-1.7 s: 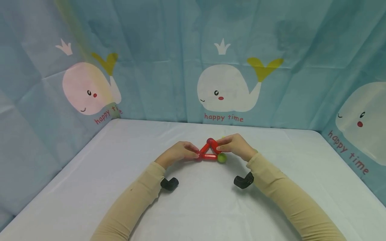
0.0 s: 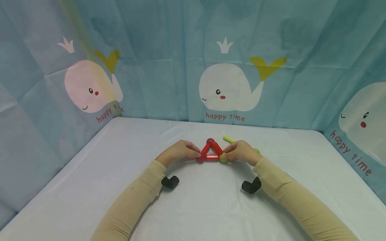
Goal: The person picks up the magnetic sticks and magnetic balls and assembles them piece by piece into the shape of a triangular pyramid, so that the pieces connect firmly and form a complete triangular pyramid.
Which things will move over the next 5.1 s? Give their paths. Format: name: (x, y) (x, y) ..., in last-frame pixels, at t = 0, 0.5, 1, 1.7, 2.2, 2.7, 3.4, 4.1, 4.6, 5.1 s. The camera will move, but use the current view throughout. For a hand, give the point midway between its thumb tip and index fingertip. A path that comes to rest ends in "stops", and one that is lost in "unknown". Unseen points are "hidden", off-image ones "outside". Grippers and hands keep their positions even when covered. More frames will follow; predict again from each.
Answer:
red magnetic stick: (237, 146) (237, 146) (237, 146) (237, 146) (237, 146) (237, 146) (237, 146) (238, 142) (235, 142) (227, 148)
right hand: (219, 156) (219, 155) (218, 155) (217, 153) (216, 150) (231, 137) (234, 145) (235, 143) (231, 142) (224, 149)

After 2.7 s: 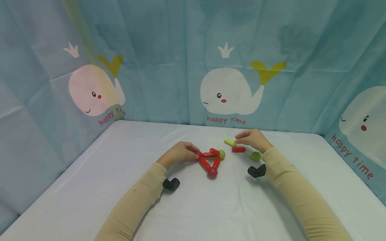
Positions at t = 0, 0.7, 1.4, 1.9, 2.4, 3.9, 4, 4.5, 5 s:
red magnetic stick: (238, 149) (239, 149) (239, 145) (236, 145) (228, 151) (214, 155) stops
right hand: (232, 140) (236, 148) (236, 145) (232, 145) (225, 151) (212, 155) (212, 156) (216, 150) (211, 147)

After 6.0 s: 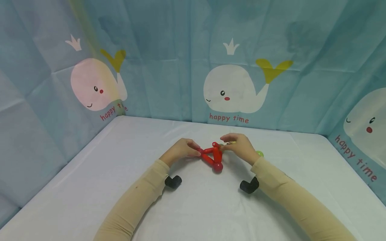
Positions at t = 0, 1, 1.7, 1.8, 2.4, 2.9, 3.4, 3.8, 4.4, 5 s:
lime green magnetic stick: (232, 141) (232, 141) (232, 141) (232, 141) (232, 141) (232, 140) (222, 135) (215, 132) (207, 131) (204, 139)
left hand: (196, 153) (197, 153) (196, 153) (196, 153) (196, 154) (197, 155) (200, 139) (207, 132) (202, 129) (200, 139)
right hand: (217, 144) (213, 153) (229, 137) (230, 138) (230, 143) (231, 139) (221, 135) (214, 133) (213, 135) (216, 148)

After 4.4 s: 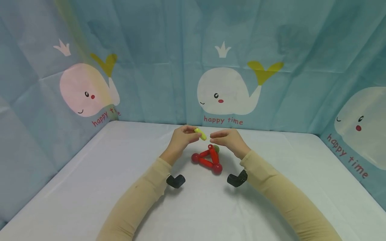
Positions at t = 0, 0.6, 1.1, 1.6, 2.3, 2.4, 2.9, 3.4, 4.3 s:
lime green magnetic stick: (201, 134) (198, 142) (201, 148) (202, 152) (204, 153) stops
left hand: (196, 132) (195, 142) (200, 148) (201, 151) (203, 153) stops
right hand: (207, 137) (211, 151) (209, 157) (210, 157) (210, 158) (210, 157) (210, 156) (212, 152) (212, 153)

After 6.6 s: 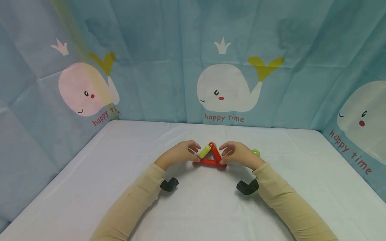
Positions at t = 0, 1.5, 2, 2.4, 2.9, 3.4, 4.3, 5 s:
green magnetic ball: (255, 154) (255, 154) (255, 154) (254, 155) (249, 152) (244, 148) (228, 140) (215, 136)
right hand: (216, 157) (249, 142) (253, 150) (252, 154) (247, 150) (241, 147) (226, 139) (212, 135)

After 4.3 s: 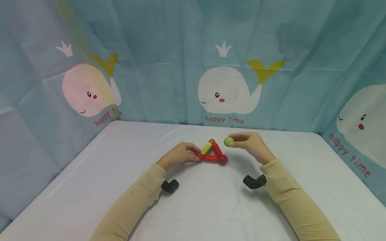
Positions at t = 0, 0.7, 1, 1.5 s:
green magnetic ball: (229, 141) (216, 137) (214, 137) (213, 139)
right hand: (226, 140) (212, 136) (210, 136) (208, 139)

